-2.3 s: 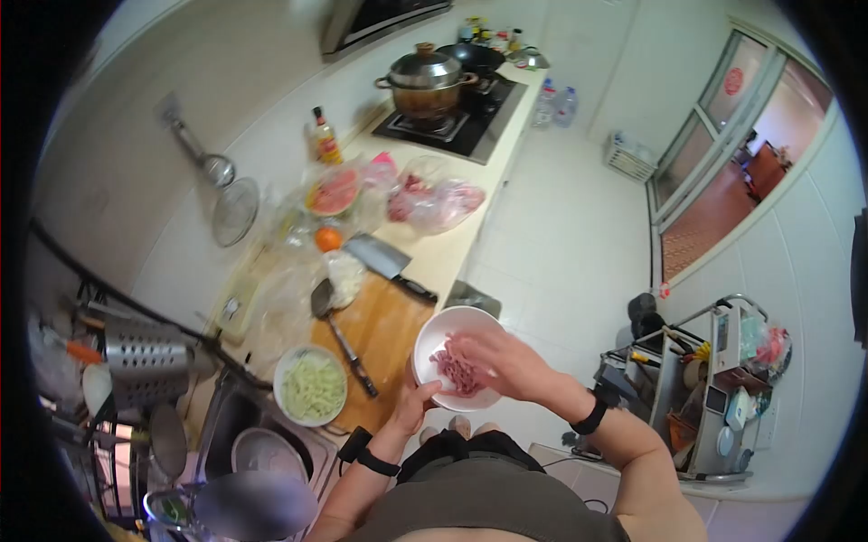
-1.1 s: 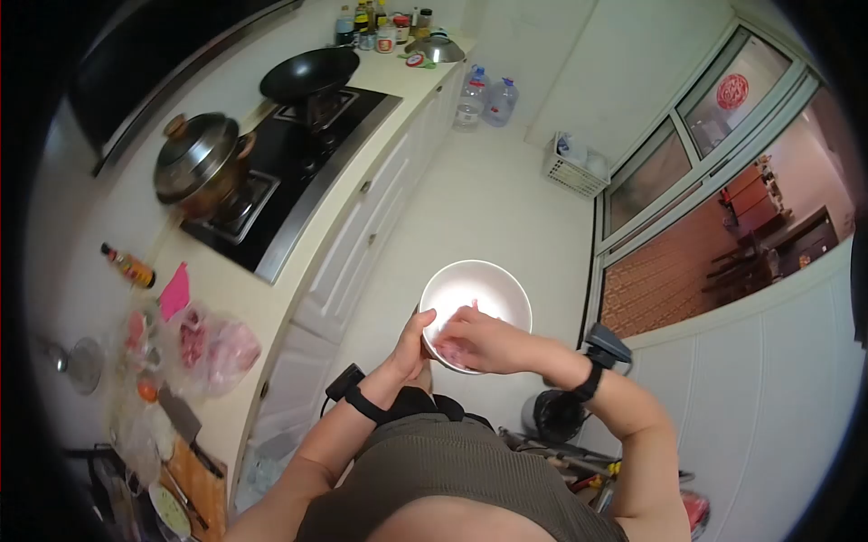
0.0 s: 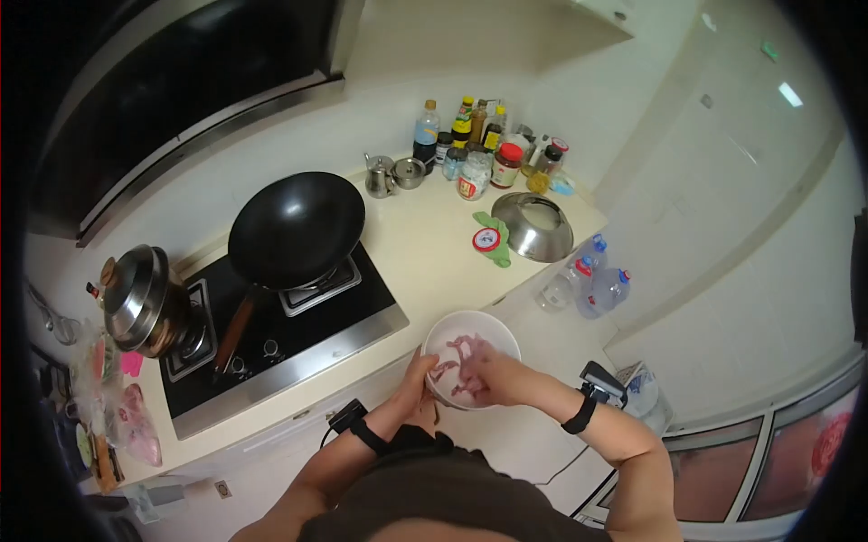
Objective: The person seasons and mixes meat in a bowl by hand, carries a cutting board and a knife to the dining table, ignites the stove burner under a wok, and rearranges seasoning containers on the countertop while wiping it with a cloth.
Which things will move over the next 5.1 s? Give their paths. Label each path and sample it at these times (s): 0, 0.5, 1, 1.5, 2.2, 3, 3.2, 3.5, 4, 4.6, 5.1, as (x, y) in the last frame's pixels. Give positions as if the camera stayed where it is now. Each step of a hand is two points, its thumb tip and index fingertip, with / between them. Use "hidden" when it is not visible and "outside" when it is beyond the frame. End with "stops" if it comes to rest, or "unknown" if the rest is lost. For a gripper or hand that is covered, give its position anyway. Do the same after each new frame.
white bowl: (471, 359) (465, 261) (462, 233) (455, 234) (460, 235) (456, 245) (454, 244) (453, 245) (459, 231) stops
raw meat strips: (464, 366) (470, 265) (463, 231) (458, 232) (457, 240) (451, 239) (453, 244) (449, 240) (450, 246) (464, 220) (465, 223)
left hand: (433, 353)/(440, 341) (436, 259)/(436, 255) (443, 240)/(436, 240) (438, 243)/(429, 244) (426, 235)/(436, 237) (432, 245)/(426, 244) (431, 243)/(429, 243) (427, 247)/(422, 244) (432, 223)/(427, 227) (418, 90)/(412, 87) (446, 97)/(434, 92)
right hand: (479, 395)/(462, 377) (472, 272)/(463, 268) (479, 228)/(468, 224) (471, 236)/(457, 226) (452, 238)/(442, 235) (457, 255)/(441, 251) (464, 243)/(454, 236) (449, 240)/(438, 234) (456, 248)/(444, 242) (482, 231)/(474, 228) (482, 232)/(473, 229)

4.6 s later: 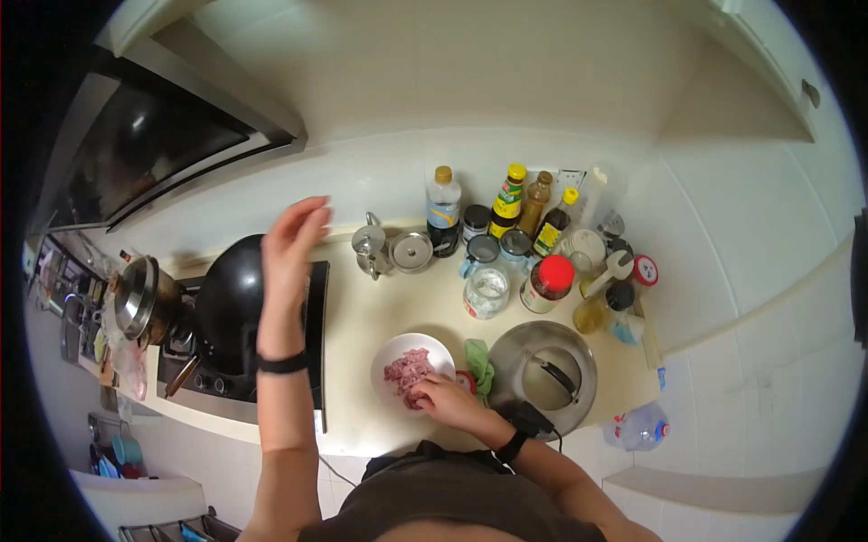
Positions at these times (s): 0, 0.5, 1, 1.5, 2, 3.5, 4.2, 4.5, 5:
soy sauce bottle with blue label: (443, 213) (444, 213) (443, 214) (444, 214) (446, 216) (445, 186) (351, 379) (347, 417) (356, 421)
left hand: (319, 211)/(323, 198) (461, 173)/(446, 160) (454, 166)/(443, 166) (455, 166)/(446, 164) (458, 170)/(443, 161) (476, 187)/(453, 163) (356, 409)/(323, 352) (364, 434)/(339, 391) (374, 431)/(353, 392)

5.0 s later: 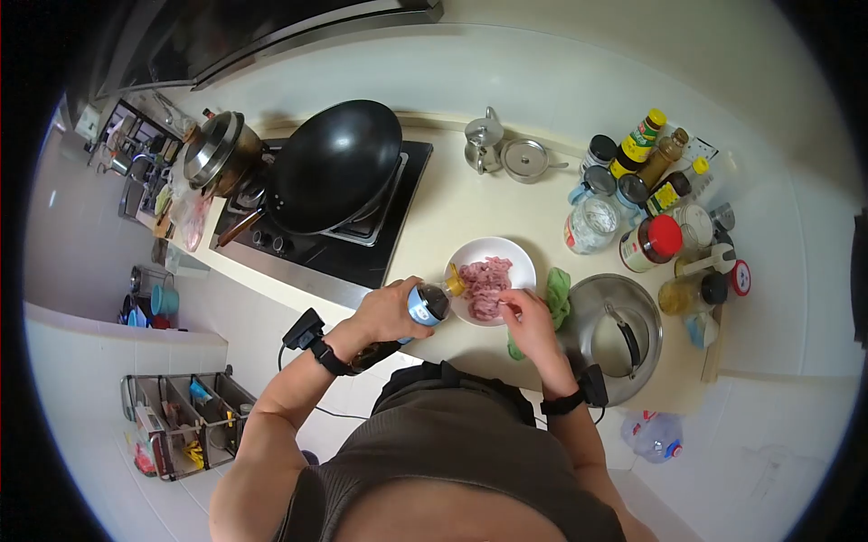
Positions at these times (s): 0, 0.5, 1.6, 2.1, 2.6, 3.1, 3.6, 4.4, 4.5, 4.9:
white bowl: (490, 280) (490, 280) (490, 280) (490, 280) (490, 280) (487, 285) (461, 290) (350, 340) (343, 341) (343, 349)
raw meat strips: (484, 286) (484, 286) (484, 285) (481, 287) (485, 287) (477, 294) (465, 308) (372, 338) (363, 335) (356, 335)
soy sauce bottle with blue label: (411, 313) (413, 314) (409, 293) (475, 187) (564, 175) stops
left hand: (429, 329)/(421, 281) (428, 333)/(423, 284) (427, 311)/(423, 256) (485, 197)/(479, 159) (575, 186)/(560, 135) (458, 285)/(452, 266) (436, 316)/(435, 288) (313, 333)/(342, 324) (305, 333)/(335, 326) (303, 335)/(335, 331)
right hand: (504, 303)/(503, 293) (505, 303)/(504, 292) (500, 303)/(500, 289) (488, 295)/(489, 287) (484, 296)/(479, 285) (473, 288)/(465, 280) (468, 312)/(464, 302) (353, 342)/(343, 323) (355, 367)/(350, 361) (342, 343)/(332, 330)

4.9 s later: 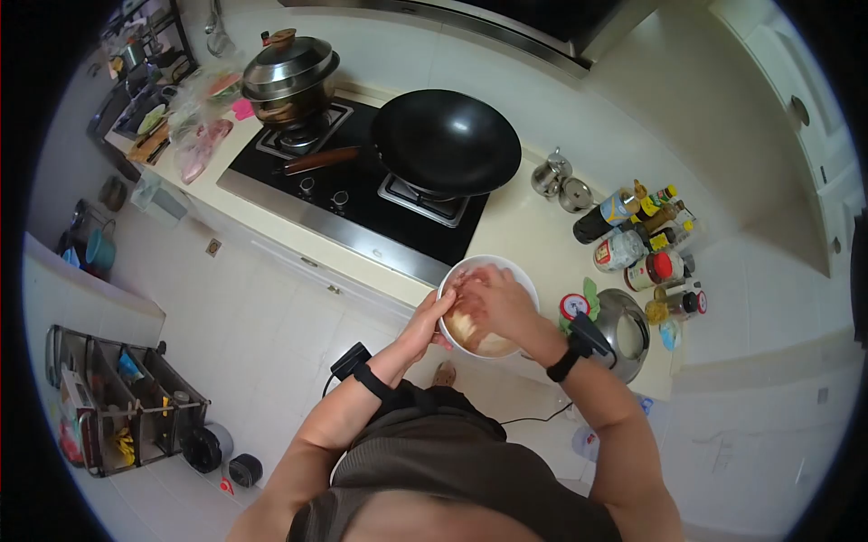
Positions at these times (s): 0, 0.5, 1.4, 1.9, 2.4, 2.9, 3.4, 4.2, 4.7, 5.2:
white bowl: (487, 306) (520, 289) (546, 273) (537, 276) (544, 276) (542, 276) (553, 275) (566, 262) stops
raw meat strips: (473, 301) (504, 306) (524, 284) (531, 270) (534, 300) (527, 292) (542, 280) (560, 276) stops
left hand: (452, 286)/(460, 292) (486, 270)/(489, 277) (509, 256)/(510, 263) (502, 263)/(504, 270) (509, 262)/(512, 271) (508, 261)/(511, 269) (523, 270)/(522, 271) (546, 253)/(537, 260) (350, 209)/(347, 199) (338, 200)/(340, 186)
right hand: (477, 303)/(469, 288) (502, 289)/(495, 273) (521, 299)/(514, 286) (526, 289)/(525, 280) (528, 293)/(523, 280) (527, 281)/(526, 270) (545, 269)/(539, 251) (558, 268)/(557, 263) stops

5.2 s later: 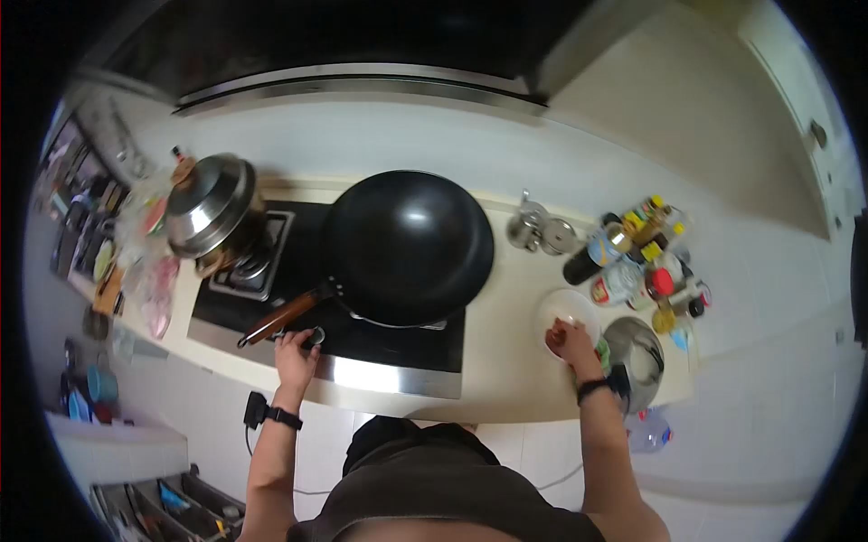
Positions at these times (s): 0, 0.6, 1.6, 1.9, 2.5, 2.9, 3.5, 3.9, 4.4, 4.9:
raw meat strips: (557, 337) (550, 330) (536, 334) (547, 334) (540, 343) (537, 339) (534, 342) (538, 333) (539, 335) (556, 337)
left hand: (315, 346)/(311, 330) (456, 371)/(460, 355) (552, 346)/(540, 331) (552, 348)/(538, 331) (552, 350)/(536, 331) (553, 353)/(539, 334) (551, 354)/(542, 336) (549, 354)/(540, 336) (557, 344)/(547, 336) (647, 292)/(643, 288)
right hand: (555, 335)/(555, 324) (559, 328)/(557, 313) (557, 335)/(551, 320) (556, 347)/(551, 336) (556, 344)/(555, 329) (549, 355)/(542, 344) (550, 352)/(544, 332) (562, 337)/(564, 322) (562, 347)/(557, 331) (622, 351)/(619, 341)

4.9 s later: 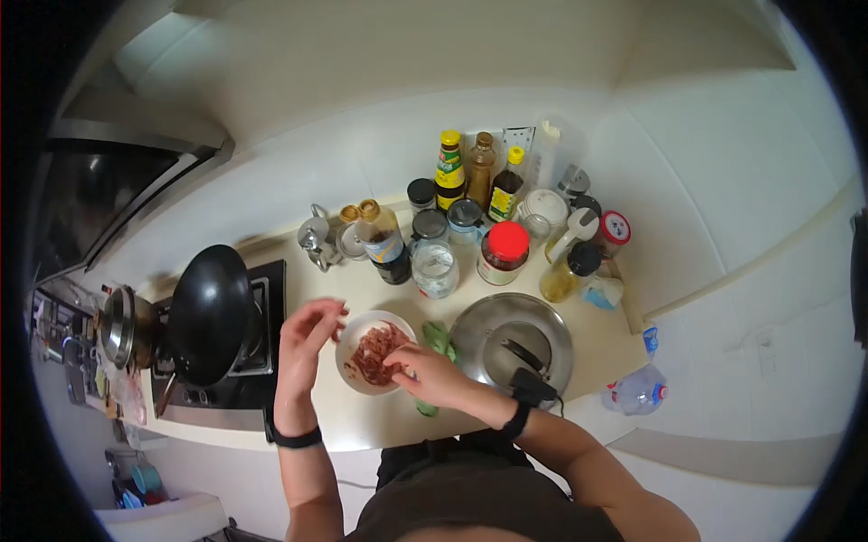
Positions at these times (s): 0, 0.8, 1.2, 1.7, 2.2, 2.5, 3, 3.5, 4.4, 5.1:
small spice jar with black lid: (422, 195) (427, 193) (428, 193) (452, 226) (313, 403) (294, 407) (301, 401) (331, 432) stops
left hand: (334, 311)/(341, 304) (437, 192)/(416, 168) (438, 199)/(426, 173) (447, 237)/(437, 193) (310, 419)/(290, 388) (293, 421)/(281, 395) (301, 421)/(290, 401) (327, 445)/(317, 422) (320, 446)/(310, 421) (318, 446)/(311, 423)
right hand: (396, 376)/(390, 363) (608, 362)/(606, 349) (602, 356)/(598, 344) (567, 352)/(560, 340) (444, 421)/(431, 410) (375, 439)/(366, 427) (364, 401)/(361, 389) (369, 391)/(364, 379) (372, 383)/(369, 373) (366, 383)/(363, 375)

